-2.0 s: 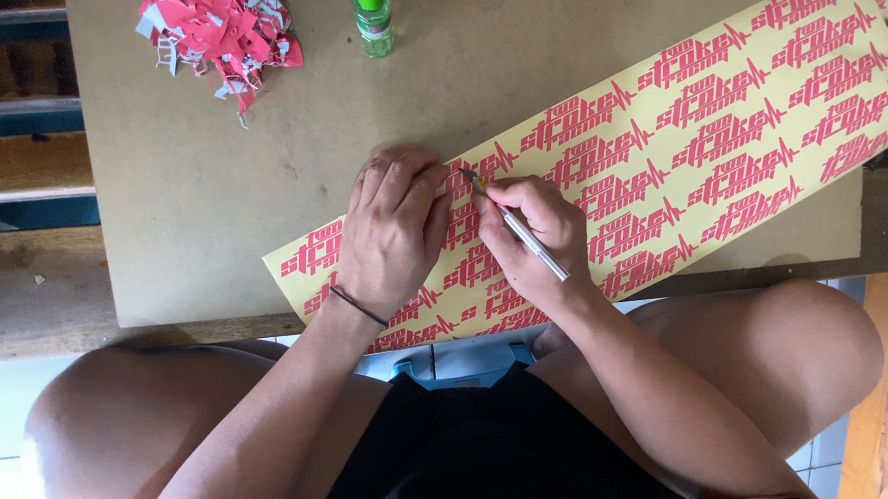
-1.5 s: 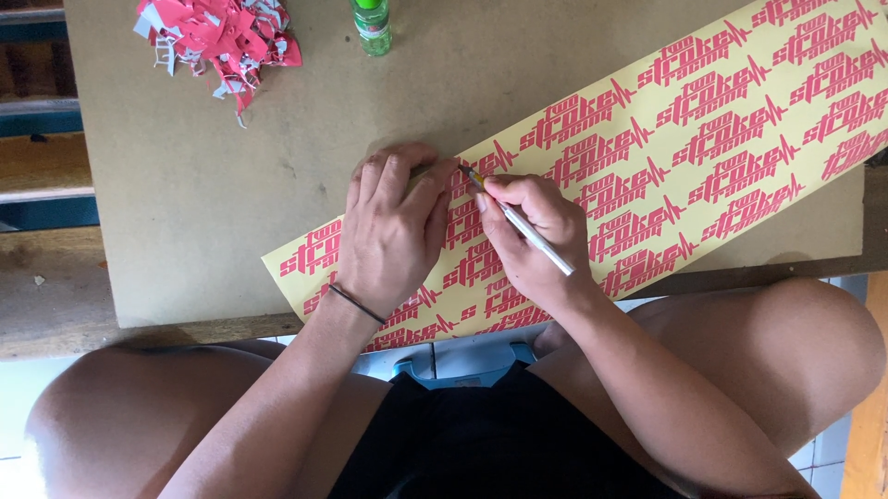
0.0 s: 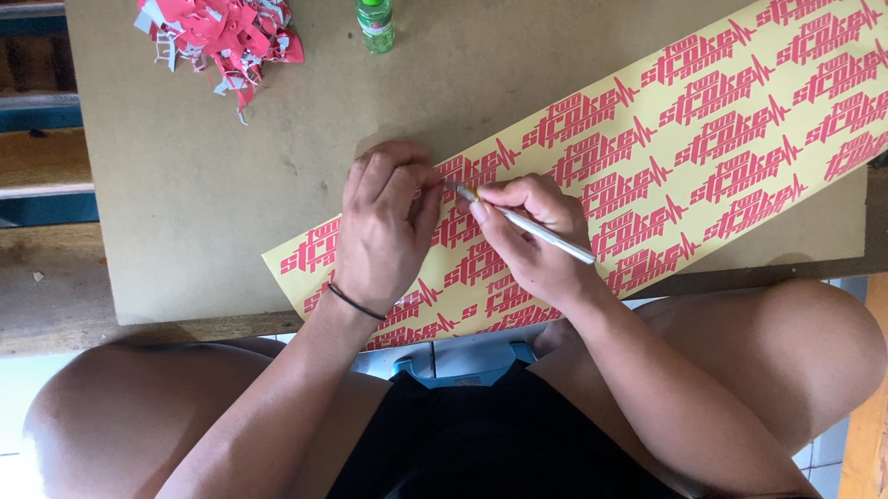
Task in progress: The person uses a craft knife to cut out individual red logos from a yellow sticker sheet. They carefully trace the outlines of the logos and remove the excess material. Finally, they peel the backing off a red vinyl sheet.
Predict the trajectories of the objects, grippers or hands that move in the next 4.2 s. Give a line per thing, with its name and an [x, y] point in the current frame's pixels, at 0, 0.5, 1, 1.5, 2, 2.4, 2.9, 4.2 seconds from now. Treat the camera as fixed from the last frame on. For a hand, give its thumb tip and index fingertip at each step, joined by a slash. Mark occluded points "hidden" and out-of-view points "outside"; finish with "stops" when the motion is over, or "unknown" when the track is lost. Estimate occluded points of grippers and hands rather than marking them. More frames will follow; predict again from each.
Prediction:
silver craft knife: [523, 223] [525, 220] [560, 208] [504, 255] [519, 253] [609, 191] [541, 212] [525, 264]
yellow sticker sheet with red logos: [615, 183] [615, 183] [615, 183] [615, 183] [615, 183] [580, 185] [522, 203] [535, 198]
left hand: [434, 186]/[433, 180] [407, 170]/[404, 174] [411, 200]/[413, 202] [439, 219]/[434, 208] [437, 216]/[438, 209] [433, 212]/[426, 217] [392, 203]/[389, 211] [482, 256]/[460, 236]
right hand: [480, 211]/[480, 209] [484, 203]/[488, 201] [519, 185]/[525, 164] [468, 232]/[477, 230] [481, 234]/[480, 232] [568, 172]/[576, 145] [506, 200]/[506, 176] [488, 269]/[485, 262]

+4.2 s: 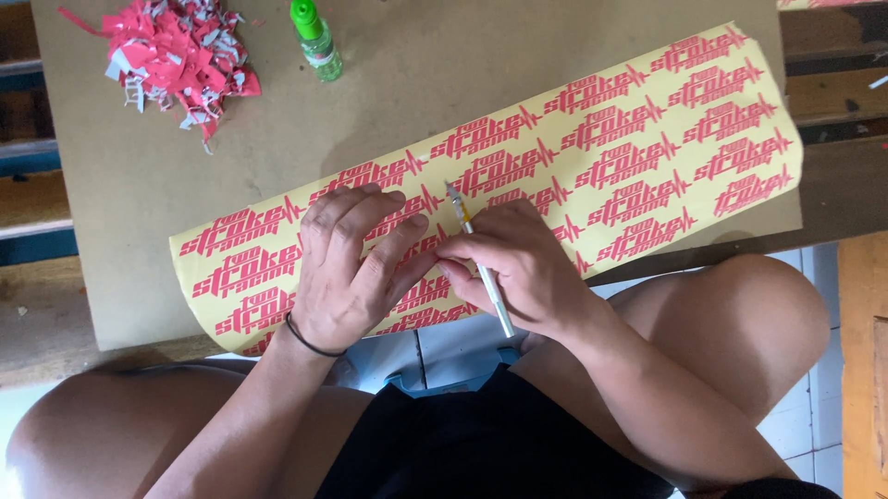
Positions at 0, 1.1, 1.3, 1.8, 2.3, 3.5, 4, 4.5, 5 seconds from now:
silver craft knife: [480, 261] [495, 260] [500, 259] [522, 238] [507, 258] [556, 188] [604, 184] [682, 151] [678, 147]
left hand: [438, 246]/[416, 220] [452, 269]/[449, 244] [448, 267]/[445, 257] [430, 258]/[424, 251] [449, 267]/[445, 255] [117, 45]/[123, 20] [142, 45]/[149, 26] outside [77, 17]/outside
right hand: [445, 264]/[442, 255] [462, 270]/[453, 274] [465, 273]/[456, 277] [487, 246]/[474, 246] [472, 264]/[459, 268] [510, 183]/[513, 163] [561, 153]/[553, 149] [692, 113]/[639, 99] [717, 115]/[635, 77]

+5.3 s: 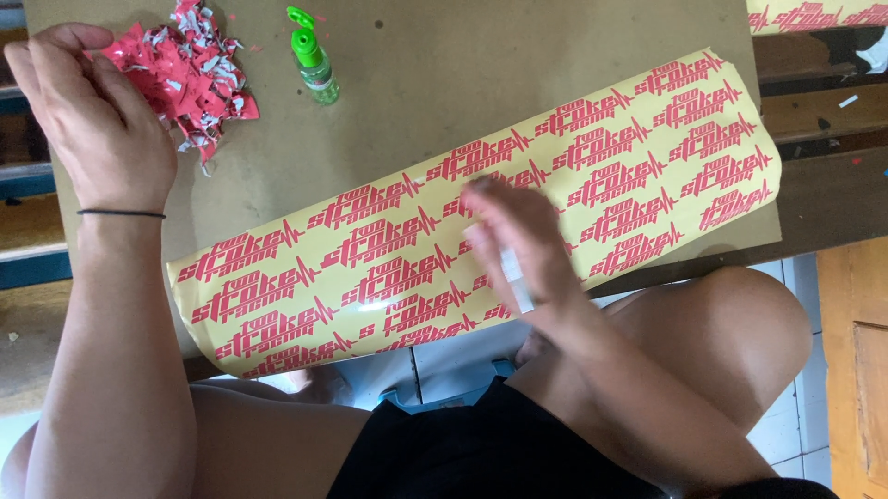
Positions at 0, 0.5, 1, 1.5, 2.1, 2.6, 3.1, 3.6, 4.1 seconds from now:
silver craft knife: [509, 263] [460, 260] [461, 258] [460, 258] [498, 255] [644, 222] outside [548, 272] [507, 219]
yellow sticker sheet with red logos: [479, 222] [479, 222] [479, 222] [479, 222] [479, 222] [428, 230] [394, 212] [359, 208] [359, 208]
left hand: [91, 69]/[102, 50] [122, 81]/[135, 53] [147, 45]/[148, 69] [81, 42]/[108, 97] [395, 236]/[380, 251] [399, 295]/[382, 245] [429, 282]/[398, 191] [632, 267]/[634, 265] [517, 181]/[541, 215]
right hand: [466, 223]/[457, 208] [432, 255]/[429, 218] [431, 253]/[428, 217] [436, 251]/[430, 217] [471, 238]/[461, 200] [629, 186]/[614, 142] outside [556, 315]/[562, 314] [852, 8]/outside

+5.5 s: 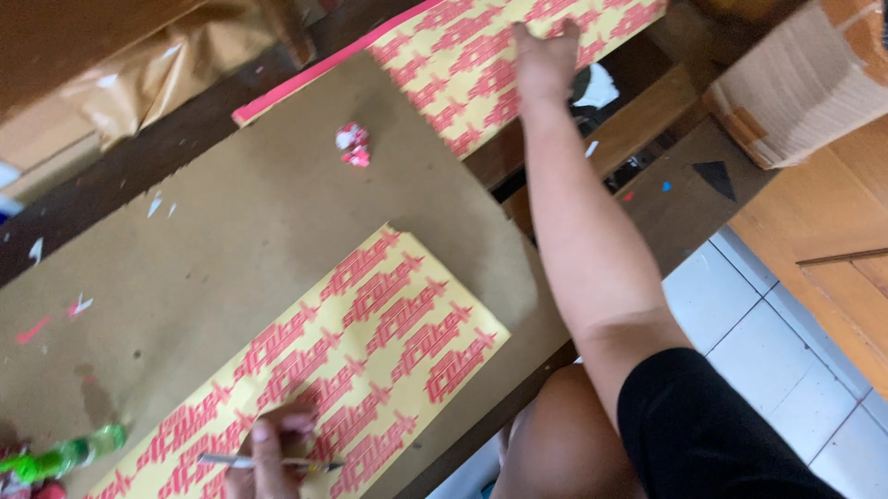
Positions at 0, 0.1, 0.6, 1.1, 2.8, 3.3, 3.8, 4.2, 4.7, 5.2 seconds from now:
silver craft knife: [271, 463] [251, 458] [476, 95] [508, 74] [480, 37] [487, 47] [441, 145] [382, 273] outside outside
yellow sticker sheet with red logos: [499, 58] [506, 49] [549, 14] [558, 1] outside outside [455, 85] stops
glossy red vinyl sheet: hidden hidden hidden [619, 42] [576, 14] outside outside outside [560, 317] outside
left hand: [256, 427]/[310, 422] [232, 415]/[298, 409] [491, 105]/[467, 76] [533, 98]/[492, 46] [503, 27]/[472, 14] [519, 48]/[474, 56] [546, 85]/[562, 105] [539, 222]/[596, 142] outside outside
right hand: [518, 22]/[567, 18] [504, 20]/[565, 7] [563, 12]/outside [586, 12]/outside outside unknown

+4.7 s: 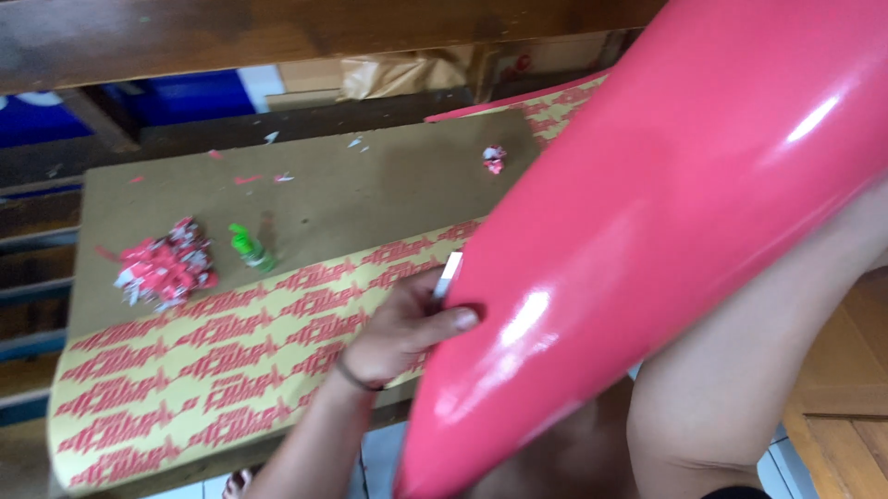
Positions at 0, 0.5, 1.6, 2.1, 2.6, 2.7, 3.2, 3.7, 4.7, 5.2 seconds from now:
silver craft knife: [447, 277] outside outside [138, 392] [346, 283] [351, 282] [471, 221] [522, 162] [532, 122] [557, 98]
yellow sticker sheet with red logos: [271, 363] [271, 363] [309, 343] [265, 361] [314, 337] [323, 334] [398, 303] [442, 252] [522, 250] [530, 185]
glossy red vinyl sheet: [645, 229] [293, 395] outside stops
left hand: [477, 319]/[488, 289] outside/[35, 461] outside [152, 403]/[169, 396] [117, 352]/[36, 362] [124, 360]/[53, 368] [200, 320]/[145, 277] [281, 232]/[252, 187] [373, 221]/[361, 188] [353, 167]/[343, 138]
right hand: [806, 64]/[783, 31] [539, 315]/[546, 264] [459, 292]/[503, 263] [231, 424]/[224, 369] [357, 296]/[355, 298] [362, 294]/[363, 294] [478, 227]/[479, 240] [516, 170]/[515, 181] [509, 127]/[517, 147] [532, 102]/[548, 134]

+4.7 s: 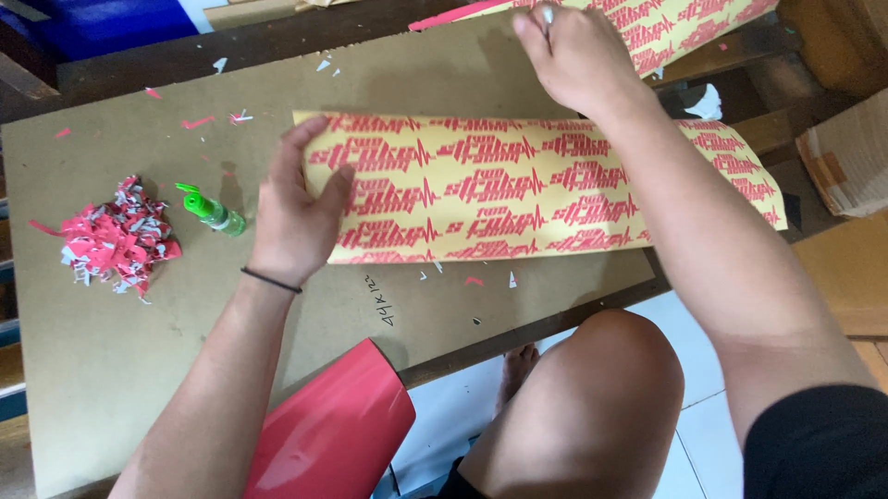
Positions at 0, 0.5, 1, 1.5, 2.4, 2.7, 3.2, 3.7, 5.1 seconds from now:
silver craft knife: [547, 17] outside [503, 32] [435, 80] [161, 398] [304, 248] [431, 179] [348, 308] [333, 255]
yellow sticker sheet with red logos: [534, 190] [542, 107] outside [563, 103] stops
glossy red vinyl sheet: [333, 430] [333, 430] [333, 430] [333, 430] outside outside [282, 340] [263, 354] [237, 328]
left hand: [348, 168]/[328, 125] [313, 97]/[292, 55] outside [409, 137]/[409, 112] [125, 486]/[128, 461] [56, 466]/[50, 425] [209, 275]/[179, 277] [197, 379]/[167, 338] [275, 425]/[220, 340]
right hand: [516, 26]/[526, 55] outside/[570, 32] unknown

